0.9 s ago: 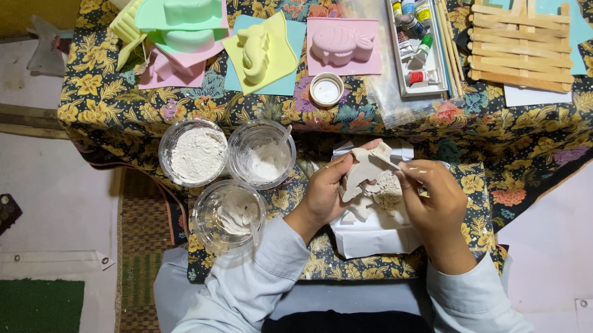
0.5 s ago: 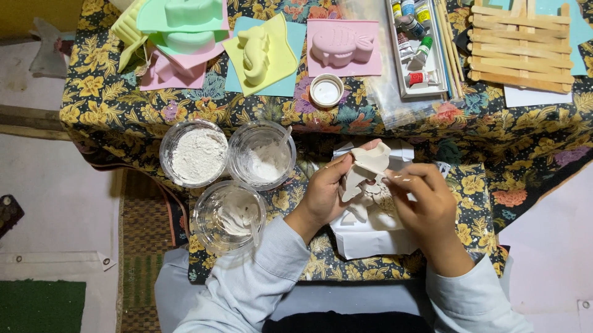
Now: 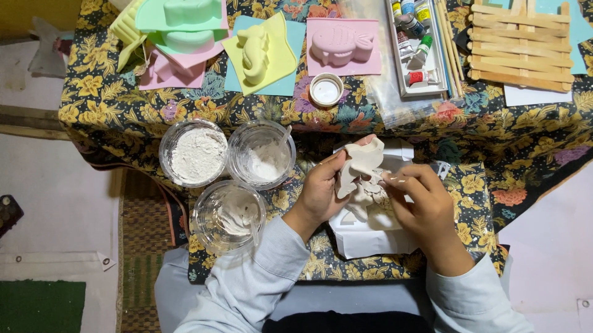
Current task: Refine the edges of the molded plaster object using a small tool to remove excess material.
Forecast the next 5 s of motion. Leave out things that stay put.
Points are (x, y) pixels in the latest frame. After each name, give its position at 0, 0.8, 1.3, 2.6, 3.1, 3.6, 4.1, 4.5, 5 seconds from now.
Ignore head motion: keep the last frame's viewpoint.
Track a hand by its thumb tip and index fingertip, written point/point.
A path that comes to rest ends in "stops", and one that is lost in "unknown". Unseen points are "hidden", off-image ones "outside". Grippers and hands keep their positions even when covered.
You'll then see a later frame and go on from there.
white plaster dolphin figure: (359, 166) (356, 166) (357, 167) (358, 166) (357, 168) (360, 167) (363, 164) (370, 167) (378, 174)
small thin scraping tool: (378, 179) (395, 162) (371, 189) (376, 178) (386, 168) (391, 169) (410, 163) (416, 166) (421, 166)
left hand: (347, 150)/(371, 135) (346, 153)/(370, 140) (346, 149)/(373, 141) (348, 149)/(374, 136) (351, 155)/(376, 139) (351, 152)/(374, 134) (359, 170)/(365, 130) (371, 185)/(364, 129) (372, 203)/(376, 140)
right hand: (386, 177)/(388, 180) (404, 167)/(408, 169) (380, 186)/(380, 188) (387, 180)/(385, 181) (397, 172)/(398, 176) (401, 171)/(404, 173) (420, 167)/(424, 165) (423, 171)/(429, 167) (430, 173)/(437, 174)

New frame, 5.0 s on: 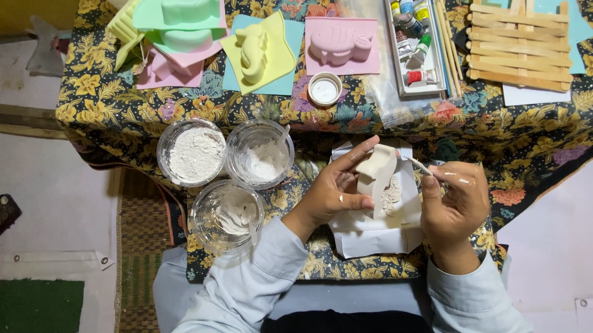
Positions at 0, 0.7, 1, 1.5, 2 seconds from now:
white plaster dolphin figure: (378, 175) (375, 170) (373, 169) stops
small thin scraping tool: (421, 166) (413, 163) (407, 161) (395, 166) (405, 161)
left hand: (372, 204)/(376, 140) (365, 185)/(372, 137) stops
right hand: (430, 173)/(437, 174) (422, 169)/(429, 166) (414, 166)/(419, 166) (405, 168)/(409, 168) (414, 164)/(417, 166)

